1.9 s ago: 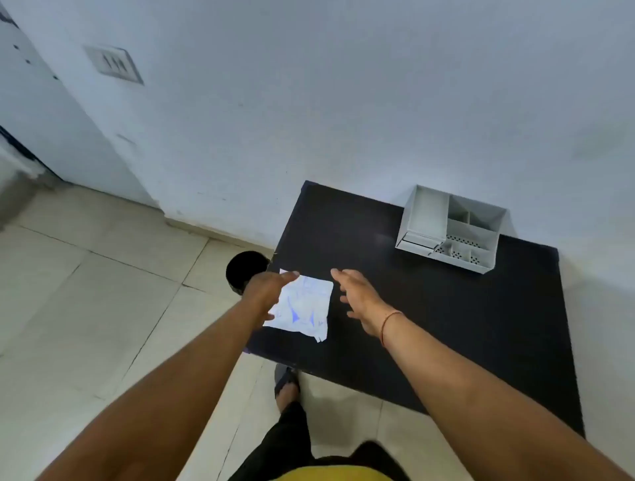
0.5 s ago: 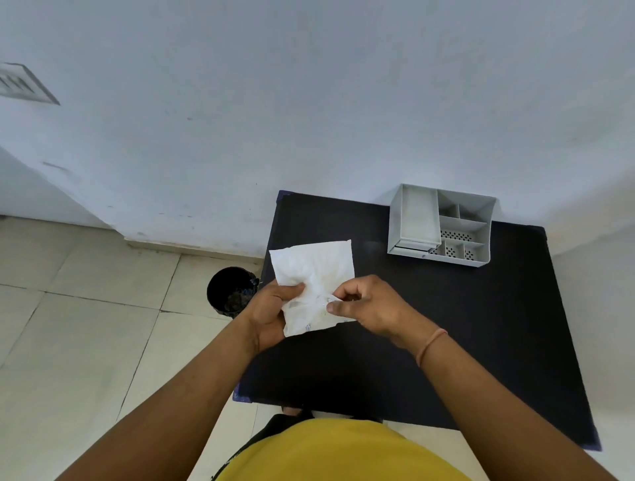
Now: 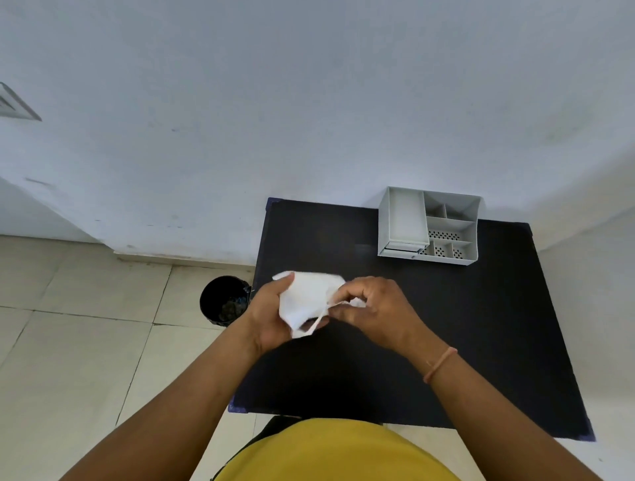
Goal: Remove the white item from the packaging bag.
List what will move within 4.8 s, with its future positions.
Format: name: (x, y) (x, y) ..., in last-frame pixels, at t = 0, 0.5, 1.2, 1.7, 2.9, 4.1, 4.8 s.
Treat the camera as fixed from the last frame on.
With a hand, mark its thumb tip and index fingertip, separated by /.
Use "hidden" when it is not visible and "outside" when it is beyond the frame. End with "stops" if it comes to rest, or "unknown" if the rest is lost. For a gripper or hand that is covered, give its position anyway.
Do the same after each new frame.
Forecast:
white packaging bag with blue print: (310, 299) (343, 324) (341, 317) (340, 361) (319, 290) (324, 291) (300, 313)
left hand: (296, 276)/(312, 289) (350, 303)/(348, 305) (333, 309)/(339, 315) (334, 331)/(342, 330) (308, 290)/(311, 284) (283, 273)/(295, 266) (272, 285)/(269, 290)
right hand: (333, 305)/(333, 300) (337, 325)/(338, 298) (372, 316)/(356, 310) (345, 334)/(346, 330) (354, 325)/(336, 315) (352, 294)/(344, 286) (369, 313)/(364, 308)

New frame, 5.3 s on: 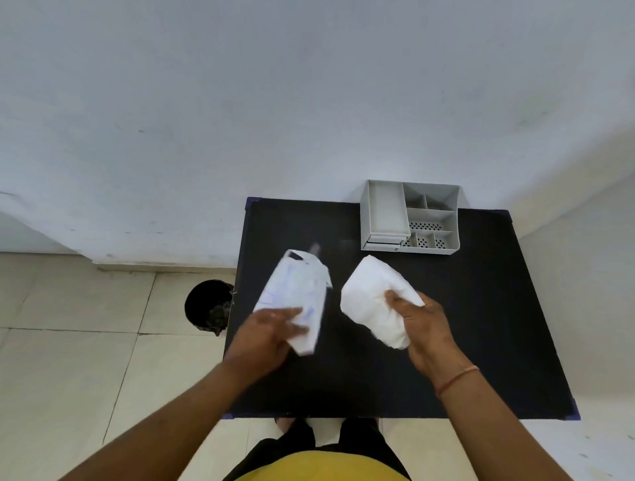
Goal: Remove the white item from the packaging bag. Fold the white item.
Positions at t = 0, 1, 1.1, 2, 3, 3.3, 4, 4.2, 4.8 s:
white packaging bag with blue print: (296, 298) (311, 345) stops
bundle of white plastic gloves: (377, 300) (338, 280) (342, 273) (455, 318) (467, 315) (467, 301) (485, 313) (491, 328) (508, 326)
left hand: (284, 343)/(302, 332) (318, 281)/(331, 278) (322, 279)/(335, 269) (421, 259)/(440, 279) (481, 319)/(472, 301) (476, 308)/(478, 291) (471, 300)/(460, 290) (481, 322)/(468, 311) (511, 347)/(498, 338)
right hand: (385, 294)/(388, 292) (396, 314)/(410, 266) (400, 307)/(410, 287) (478, 294)/(460, 276) (549, 298)/(526, 289) (525, 300)/(524, 273) (515, 312)/(497, 297) (518, 316)/(500, 308) (526, 307)/(510, 301)

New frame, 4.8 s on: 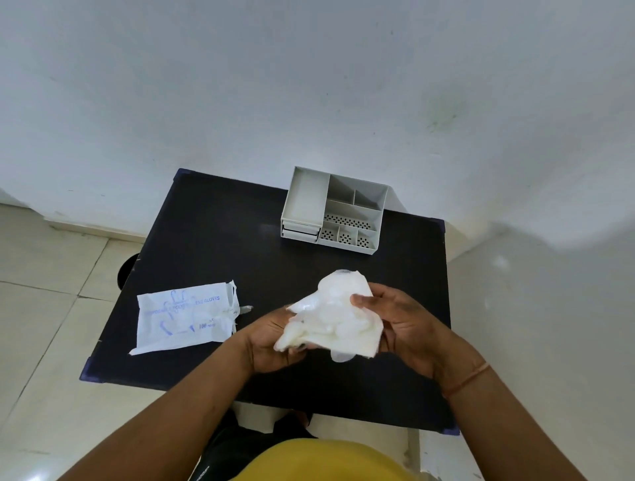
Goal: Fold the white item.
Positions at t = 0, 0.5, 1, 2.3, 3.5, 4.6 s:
bundle of white plastic gloves: (335, 316) (339, 311) (317, 348) (327, 328) (321, 332) (333, 316)
left hand: (322, 335)/(330, 329) (310, 297)/(322, 295) (310, 345)/(311, 315) (308, 333)/(322, 297) (295, 333)/(301, 317) (299, 274)/(315, 274)
right hand: (355, 299)/(347, 292) (358, 317)/(341, 313) (339, 344)/(320, 347) (350, 326)/(340, 313) (342, 372)/(334, 313) (358, 318)/(346, 303)

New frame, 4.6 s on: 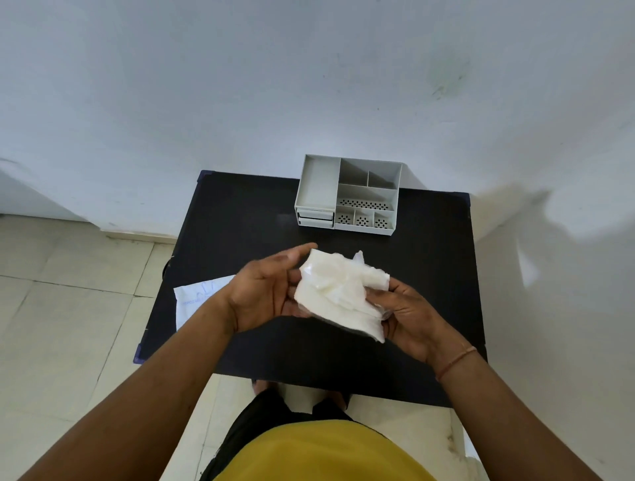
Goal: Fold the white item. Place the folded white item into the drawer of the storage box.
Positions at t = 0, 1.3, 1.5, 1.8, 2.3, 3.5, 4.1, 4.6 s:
bundle of white plastic gloves: (340, 293) (331, 251) (334, 254) (338, 248) (324, 240) (313, 228) stops
small grey plastic drawer: (316, 222) (317, 216) (313, 217) (310, 223) (297, 218) (299, 214) stops
left hand: (301, 253)/(321, 254) (309, 219)/(311, 218) (306, 235)/(307, 233) (302, 234)/(302, 239) (286, 224)/(285, 241) (292, 231)/(300, 222) (297, 242)/(295, 239) (295, 249)/(302, 241)
right hand: (365, 293)/(355, 281) (334, 263)/(338, 259) (336, 266)/(340, 261) (339, 259)/(342, 256) (321, 248)/(325, 247) (318, 234)/(333, 228) (302, 247)/(310, 229) (326, 225)/(328, 208)

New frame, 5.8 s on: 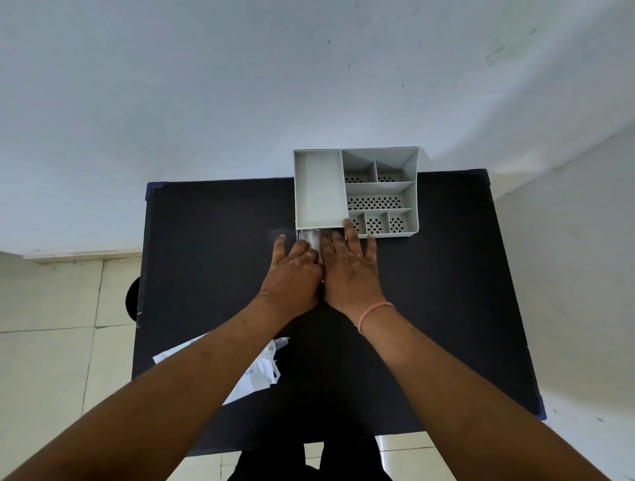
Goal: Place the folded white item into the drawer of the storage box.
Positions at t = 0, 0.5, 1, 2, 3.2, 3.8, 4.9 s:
bundle of white plastic gloves: (314, 244) (324, 246) (321, 251) (314, 242) (325, 235) stops
small grey plastic drawer: (316, 256) (316, 256) (316, 256) (316, 256) (324, 242) stops
left hand: (318, 282)/(318, 267) (301, 283)/(309, 265) (299, 281)/(302, 270) (309, 285)/(317, 273) (304, 248)/(295, 246) (310, 234)/(305, 238) (319, 242)/(321, 235)
right hand: (324, 267)/(325, 229) (343, 289)/(337, 254) (341, 275)/(334, 256) (340, 277)/(321, 240) (343, 245)/(344, 247) (338, 241)/(341, 236) (342, 243)/(344, 242)

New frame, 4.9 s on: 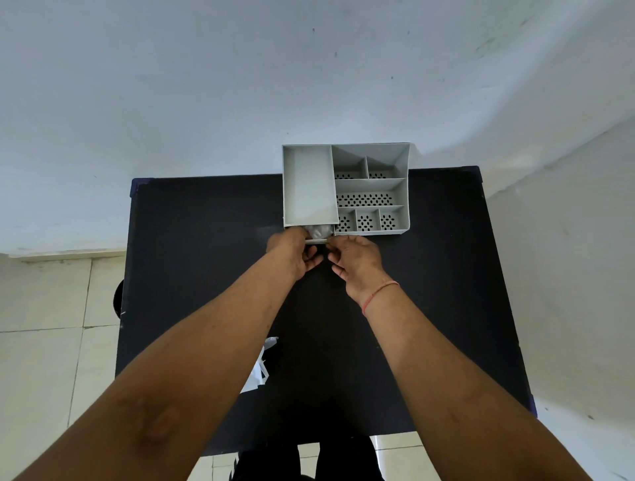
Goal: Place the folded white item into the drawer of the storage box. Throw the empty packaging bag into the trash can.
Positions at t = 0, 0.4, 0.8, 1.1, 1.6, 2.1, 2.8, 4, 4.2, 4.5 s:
white packaging bag with blue print: (257, 371) (257, 371) (257, 371) (257, 371) (176, 390) outside outside outside outside (57, 292)
left hand: (308, 239)/(310, 233) (291, 243)/(298, 236) (290, 248)/(295, 233) (250, 266)/(257, 265) (185, 362)/(175, 352) (185, 382)/(171, 342) outside/(8, 464) outside outside (45, 282)/(61, 293)
right hand: (332, 241)/(333, 240) (328, 237)/(331, 235) (330, 233)/(325, 230) (283, 258)/(282, 259) (223, 354)/(236, 343) (157, 371)/(152, 381) outside/(40, 424) (0, 310)/(13, 304) (52, 303)/(54, 299) (95, 297)/(102, 291)

